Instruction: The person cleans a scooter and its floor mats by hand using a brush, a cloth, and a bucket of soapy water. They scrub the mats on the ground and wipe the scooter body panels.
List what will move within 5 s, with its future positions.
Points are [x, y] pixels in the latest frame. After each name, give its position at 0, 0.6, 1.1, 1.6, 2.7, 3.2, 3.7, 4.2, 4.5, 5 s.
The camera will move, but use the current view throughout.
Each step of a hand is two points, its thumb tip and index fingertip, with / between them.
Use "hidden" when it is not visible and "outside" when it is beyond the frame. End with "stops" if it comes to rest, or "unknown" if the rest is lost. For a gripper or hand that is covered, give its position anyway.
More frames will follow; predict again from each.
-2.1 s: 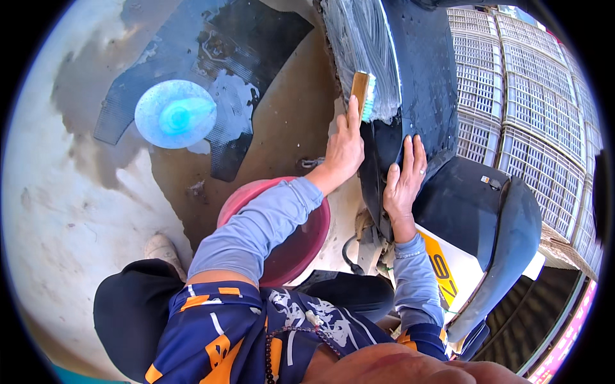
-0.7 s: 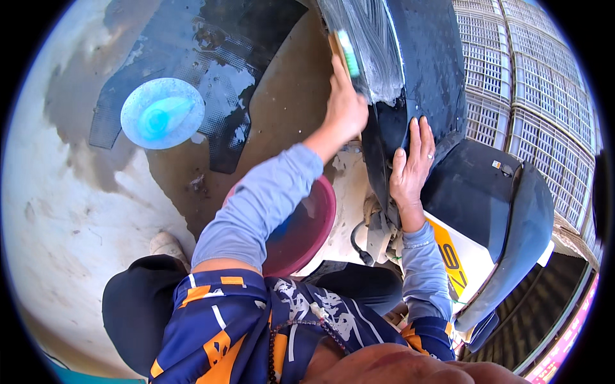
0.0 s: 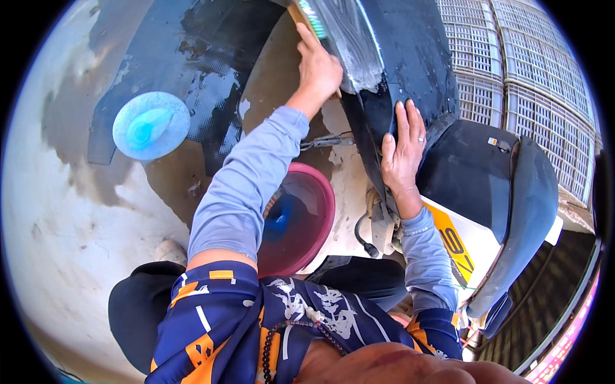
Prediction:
wooden scrub brush: [309, 27] [327, 84] [316, 198] [309, 205] [304, 158] [304, 142] [299, 155] [335, 129] [405, 9] outside
pink plastic basin: [283, 220] [283, 220] [283, 220] [270, 219] [250, 172] [248, 159] [250, 164] [259, 169] stops
blue soap pump bottle: [151, 126] [151, 126] [151, 126] [151, 126] [151, 126] [151, 126] [159, 120] [178, 58] [194, 25] [211, 14]
left hand: [331, 58]/[295, 26] [336, 107]/[314, 75] [312, 207]/[311, 190] [214, 221]/[213, 211] [180, 160]/[184, 156] [159, 155]/[143, 156] [143, 106]/[135, 87] [184, 17]/outside [192, 19]/outside [214, 1]/outside
right hand: [388, 134]/[400, 104] [389, 138]/[398, 121] [311, 217]/[308, 208] [312, 227]/[314, 216] [309, 182]/[312, 170] [308, 167]/[310, 152] [313, 173]/[315, 162] [338, 167]/[338, 150] [399, 36]/[395, 31] outside

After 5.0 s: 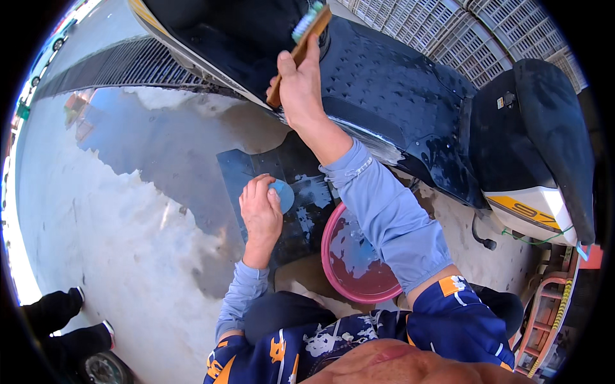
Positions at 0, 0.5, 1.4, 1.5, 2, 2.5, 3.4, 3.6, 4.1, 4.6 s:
wooden scrub brush: [302, 46] [334, 43] [309, 212] [308, 211] [305, 200] [310, 202] [315, 51] [283, 35] [287, 75] [333, 37]
left hand: [272, 189]/[273, 180] [273, 191]/[272, 180] [265, 190]/[264, 169] [267, 191]/[265, 171] [255, 183]/[251, 163] [256, 160]/[252, 151] [242, 231]/[235, 207] [356, 353]/[363, 327] [338, 275]/[344, 260] [327, 289]/[334, 276]
right hand: [280, 57]/[309, 40] [322, 41]/[327, 35] [323, 213]/[303, 204] [323, 211]/[304, 206] [320, 198]/[303, 200] [324, 200]/[308, 198] [301, 70]/[321, 53] [262, 66]/[292, 37] [258, 85]/[295, 76] [330, 41]/[332, 37]

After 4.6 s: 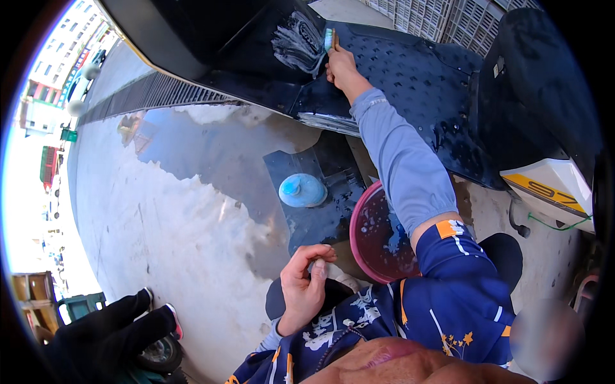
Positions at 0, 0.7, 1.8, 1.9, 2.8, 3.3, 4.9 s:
wooden scrub brush: [332, 44] [339, 46] [309, 18] [306, 15] [300, 5] [327, 35] [334, 43]
left hand: [322, 260]/[327, 250] [343, 258]/[348, 246] [330, 263]/[336, 252] [332, 260]/[339, 250] [335, 262]/[341, 251] [334, 256]/[340, 246] [313, 279]/[324, 269]
right hand: [328, 50]/[332, 44] [335, 52]/[339, 49] [315, 29]/[311, 21] [313, 25]/[308, 15] [309, 19]/[303, 11] [328, 29]/[327, 37] [337, 46]/[333, 53]

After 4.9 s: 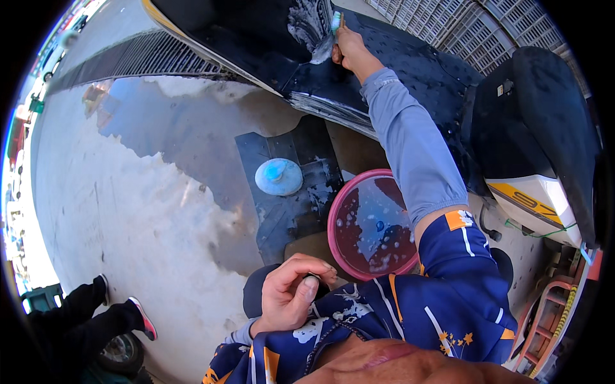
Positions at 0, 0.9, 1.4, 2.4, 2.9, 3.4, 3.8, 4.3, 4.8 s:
wooden scrub brush: [337, 27] [323, 72] [313, 60] [281, 25] [326, 44] [311, 6] [294, 25] [284, 29] [287, 25]
right hand: [340, 31]/[333, 37] [326, 77]/[326, 69] [334, 60]/[337, 51] [312, 35]/[314, 22] [337, 66]/[340, 45] [306, 32]/[321, 13] [288, 51]/[306, 29] [280, 54]/[300, 28] [282, 51]/[302, 33]

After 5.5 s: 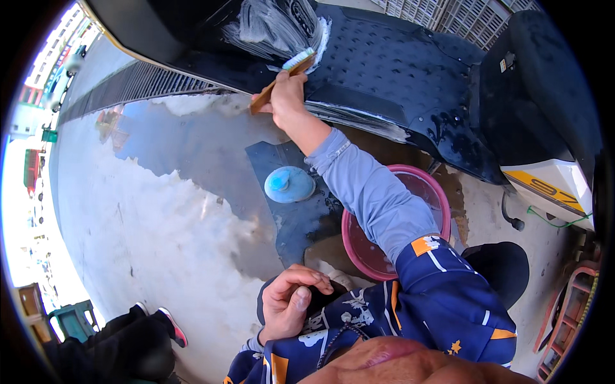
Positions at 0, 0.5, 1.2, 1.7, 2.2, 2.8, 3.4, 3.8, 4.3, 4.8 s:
wooden scrub brush: [289, 75] [320, 41] [332, 33] outside [323, 11] [322, 42] [317, 56] [333, 35] [325, 29] [319, 58]
left hand: [304, 291]/[317, 281] [309, 287]/[318, 278] [310, 271]/[321, 264] [320, 276]/[330, 267] [324, 279]/[331, 268] [314, 279]/[327, 267] [321, 278]/[331, 268] [321, 275]/[333, 267] [306, 259]/[317, 254] [323, 273]/[333, 266]
right hand: [284, 71]/[288, 72] [320, 43]/[312, 47] [335, 27]/[327, 34] outside [329, 9]/[318, 12] [316, 41]/[316, 42] [313, 56]/[314, 59] [328, 40]/[332, 39] [327, 34]/[324, 37] [317, 59]/[318, 56]

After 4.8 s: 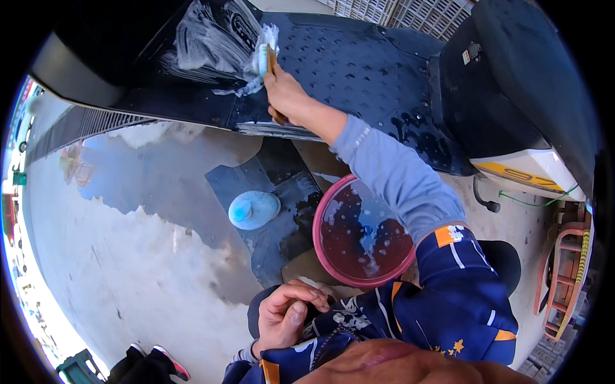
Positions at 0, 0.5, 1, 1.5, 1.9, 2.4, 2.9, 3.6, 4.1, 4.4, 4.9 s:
wooden scrub brush: [269, 71] [255, 80] [234, 92] [269, 59] [262, 85] [203, 50] [261, 83] [220, 77] [202, 38] [192, 47] [252, 58]
left hand: [301, 306]/[310, 297] [299, 337]/[308, 324] [281, 335]/[292, 324] [295, 331]/[308, 321] [294, 327]/[309, 314] [296, 333]/[310, 319] [297, 337]/[312, 326] [288, 339]/[306, 328] [295, 332]/[313, 321] stops
right hand: [267, 73]/[268, 69] [241, 78]/[271, 73] [225, 88]/[258, 84] [265, 55]/[271, 51] [257, 88]/[265, 76] [191, 82]/[221, 42] [240, 88]/[273, 68] [252, 98]/[230, 68] [257, 28]/[209, 39] [243, 26]/[191, 39] [287, 51]/[256, 53]

